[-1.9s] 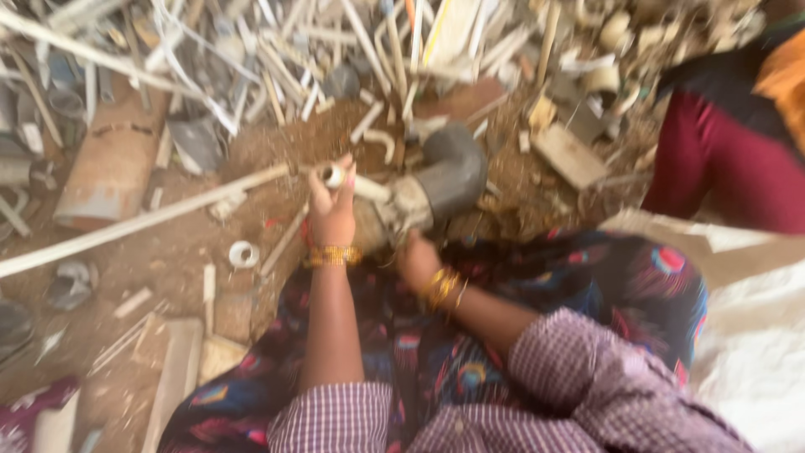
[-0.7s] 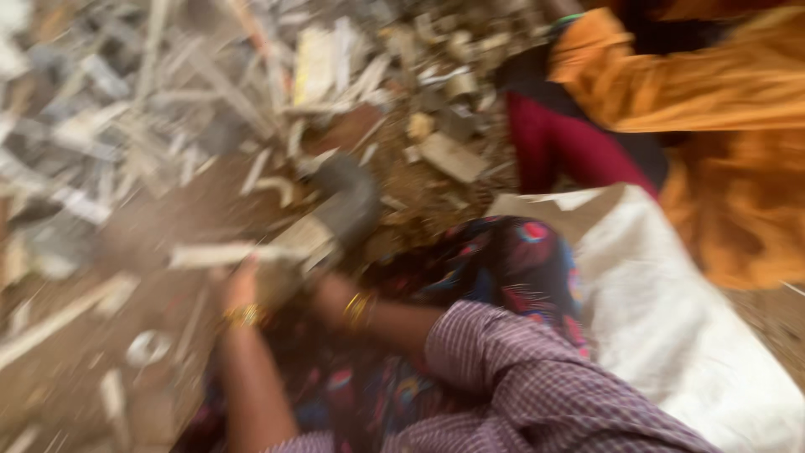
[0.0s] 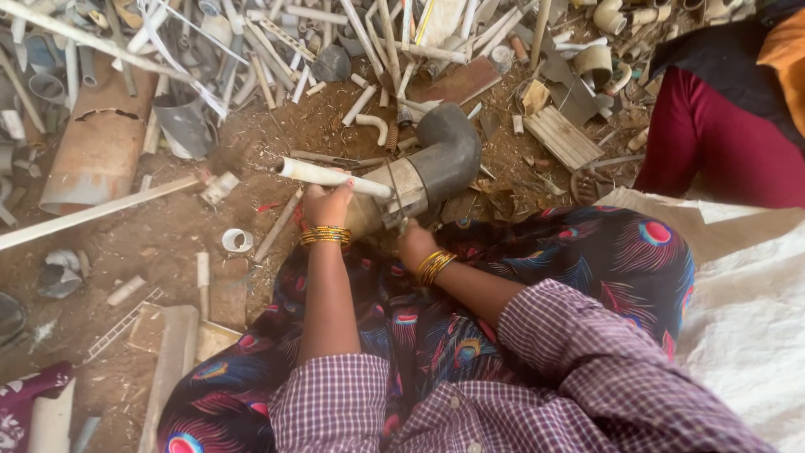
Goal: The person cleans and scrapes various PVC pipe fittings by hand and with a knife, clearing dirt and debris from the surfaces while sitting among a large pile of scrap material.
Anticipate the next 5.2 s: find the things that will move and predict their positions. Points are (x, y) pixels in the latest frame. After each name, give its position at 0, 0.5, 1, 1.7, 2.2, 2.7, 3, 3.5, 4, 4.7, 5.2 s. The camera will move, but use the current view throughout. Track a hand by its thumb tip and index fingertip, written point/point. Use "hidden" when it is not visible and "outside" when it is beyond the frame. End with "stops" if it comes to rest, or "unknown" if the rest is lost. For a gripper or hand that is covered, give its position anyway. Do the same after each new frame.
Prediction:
knife: (398, 204) (410, 210) (381, 209) (378, 207) (385, 211) (397, 208) (396, 210) (399, 206) (394, 207) (382, 216) (401, 198)
left hand: (348, 179)/(341, 171) (339, 184)/(330, 184) (345, 183)/(335, 173) (340, 184)/(330, 175) (335, 183)/(324, 174) (330, 179)/(313, 180) (330, 178)/(313, 181) (339, 187)/(331, 178) (339, 194)/(329, 178) (343, 189)/(341, 185) (355, 195)/(349, 182)

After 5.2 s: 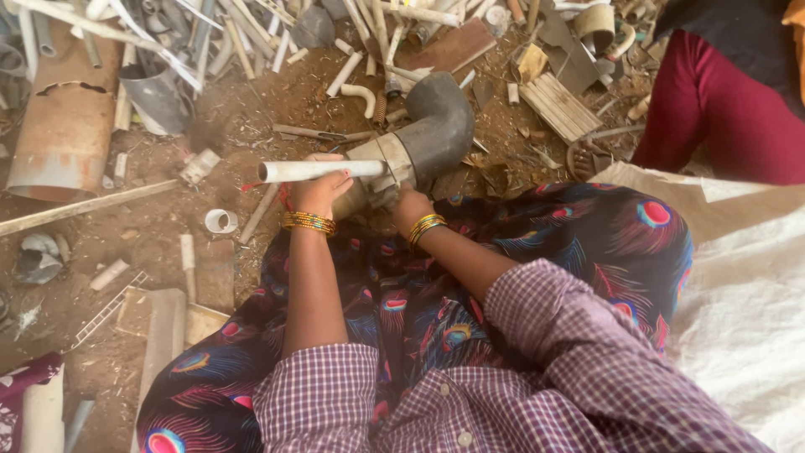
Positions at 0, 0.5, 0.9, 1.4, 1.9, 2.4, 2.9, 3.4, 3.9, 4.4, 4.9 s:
white PVC pipe: (323, 170) (322, 168) (316, 168) (312, 161) (316, 162) (313, 167) (318, 164) (308, 165) (307, 175) (302, 174) (175, 182)
knife: (392, 174) (372, 186) (391, 182) (378, 183) (369, 181) (378, 189) (391, 183) (369, 185) (395, 167) (387, 146) (386, 154)
left hand: (345, 172)/(338, 158) (340, 175)/(335, 158) (347, 162)/(341, 159) (350, 157)/(339, 154) (350, 156)/(337, 155) (349, 163)/(338, 154) (351, 163)/(341, 155) (343, 158)/(336, 159) (336, 160)/(332, 165) (330, 162)/(321, 168) (232, 178)/(221, 183)
right hand: (387, 206)/(391, 200) (384, 214)/(393, 198) (386, 212)/(398, 200) (383, 209)/(395, 199) (386, 210)/(394, 201) (386, 210)/(393, 202) (386, 209)/(392, 202) (378, 215)/(390, 203) (395, 184)/(401, 182) (393, 195)/(398, 192) (389, 193)/(395, 189)

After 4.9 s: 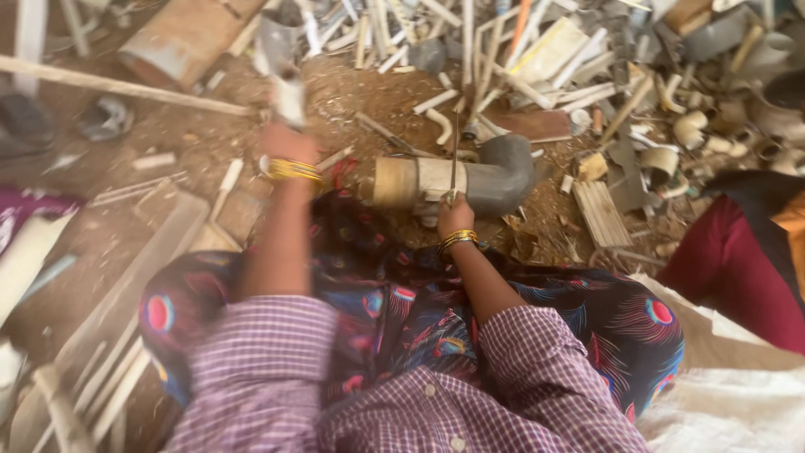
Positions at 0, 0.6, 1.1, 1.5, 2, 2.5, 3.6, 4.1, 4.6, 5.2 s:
knife: (454, 164) (466, 113) (519, 207) (565, 216) (522, 213) (477, 153) (466, 175) (499, 159) (436, 180) (431, 193)
short beige pipe with broken tip: (332, 160) (332, 160) (332, 160) (304, 132) (379, 143) (417, 182) (425, 172) (422, 158) (437, 183) (421, 168)
left hand: (333, 119)/(321, 120) (204, 52)/(197, 50) (258, 139)/(255, 140) (273, 151)/(270, 152) (363, 142)/(367, 152) (400, 183)/(403, 193) (398, 183)/(403, 191) (400, 173)/(396, 168) (410, 177)/(406, 178) (390, 140)/(387, 159)
right hand: (441, 197)/(446, 197) (447, 157)/(445, 155) (532, 257)/(542, 241) (580, 275)/(593, 256) (541, 251)/(547, 242) (482, 188)/(487, 186) (457, 210)/(458, 202) (493, 173)/(497, 168) (456, 208)/(461, 205) (429, 214)/(434, 210)

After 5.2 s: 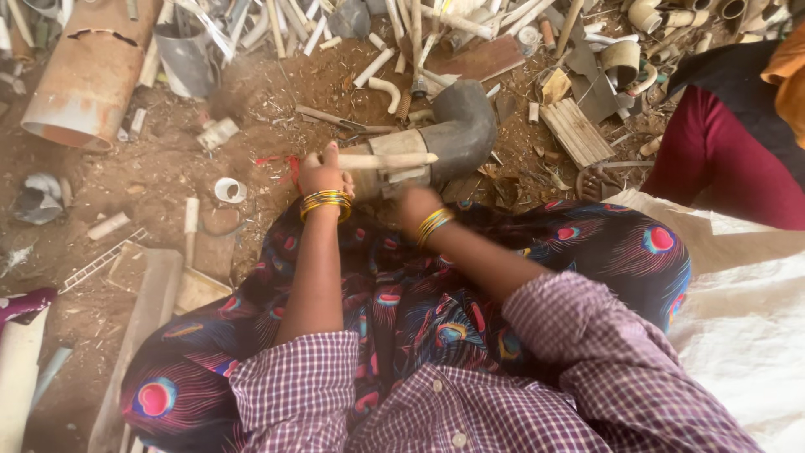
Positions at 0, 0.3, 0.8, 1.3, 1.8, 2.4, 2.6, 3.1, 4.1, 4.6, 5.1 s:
knife: (395, 180) (427, 152) (389, 163) (376, 168) (395, 175) (409, 162) (387, 168) (379, 175) (396, 169) (405, 174) (424, 167)
short beige pipe with broken tip: (374, 161) (363, 152) (367, 142) (368, 148) (371, 153) (366, 143) (365, 147) (367, 148) (373, 152) (366, 150) (344, 153)
left hand: (330, 140)/(334, 160) (329, 135)/(332, 157) (350, 133)/(346, 137) (341, 132)/(340, 143) (342, 131)/(341, 145) (358, 141)/(345, 132) (354, 144)/(339, 137) (351, 141)/(338, 138) (362, 142)/(352, 144) (352, 138)/(350, 146) (325, 142)/(324, 152)
right hand: (398, 203)/(404, 197) (422, 190)/(428, 183) (398, 192)/(401, 190) (387, 201)/(395, 197) (392, 200)/(394, 196) (403, 188)/(409, 186) (396, 192)/(402, 188) (389, 196)/(400, 188) (406, 199)/(411, 189) (406, 197)/(413, 197) (422, 187)/(429, 180)

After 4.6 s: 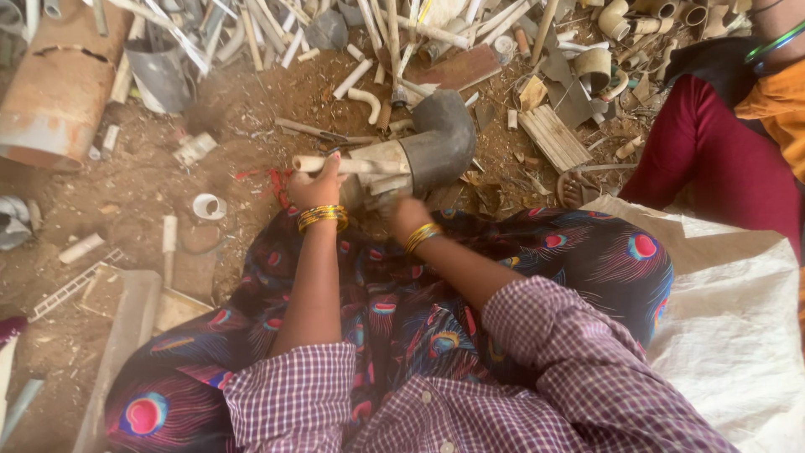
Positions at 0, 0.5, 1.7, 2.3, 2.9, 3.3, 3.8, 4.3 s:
knife: (389, 186) (407, 179) (374, 182) (397, 153) (435, 152) (438, 154) (408, 139) (400, 127)
short beige pipe with broken tip: (350, 165) (328, 169) hidden hidden hidden hidden hidden hidden
long beige split pipe: (324, 133) (324, 133) (324, 133) (324, 133) (286, 133) (279, 153) (276, 171) (326, 207)
left hand: (335, 154)/(333, 162) (309, 159)/(307, 168) (14, 298)/outside (170, 194)/(150, 194) (307, 155)/(313, 130) (302, 157)/(306, 156) (309, 163)/(304, 164) (350, 187)/(341, 185)
right hand: (391, 209)/(398, 208) (406, 198)/(412, 192) (376, 196)/(380, 191) (438, 187)/(435, 182) (453, 192)/(454, 192) (454, 190)/(453, 193) (436, 174)/(439, 163) (418, 162)/(420, 153)

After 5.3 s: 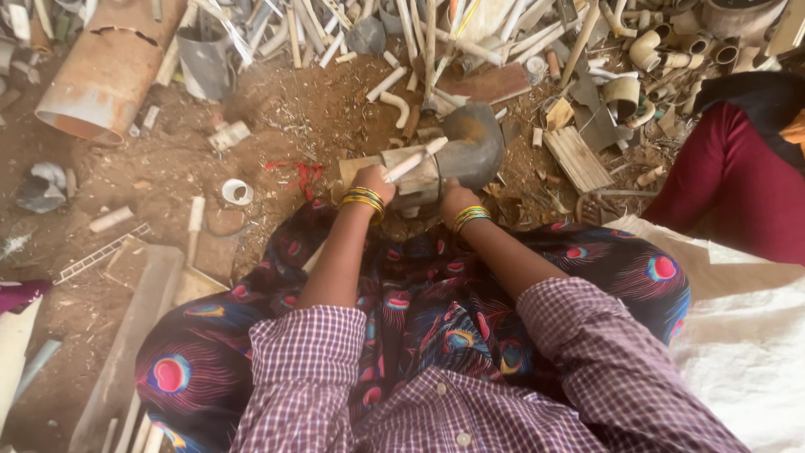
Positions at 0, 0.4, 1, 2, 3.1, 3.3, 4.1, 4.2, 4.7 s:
knife: (440, 174) (425, 180) (432, 156) (436, 158) (424, 157) (393, 183) (416, 175) (413, 176) (388, 175)
long beige split pipe: (374, 195) (367, 195) (359, 188) (359, 181) (353, 180) (351, 183) (357, 196) stops
left hand: (393, 183)/(387, 178) (387, 179)/(383, 171) (384, 173)/(383, 165) (386, 166)/(387, 160) (381, 169)/(377, 162) (382, 173)/(374, 165) (384, 180)/(370, 176) stops
right hand: (436, 208)/(441, 197) (432, 202)/(436, 191) (424, 204)/(430, 193) (420, 197)/(431, 184) (405, 210)/(420, 189) (408, 202)/(415, 193) stops

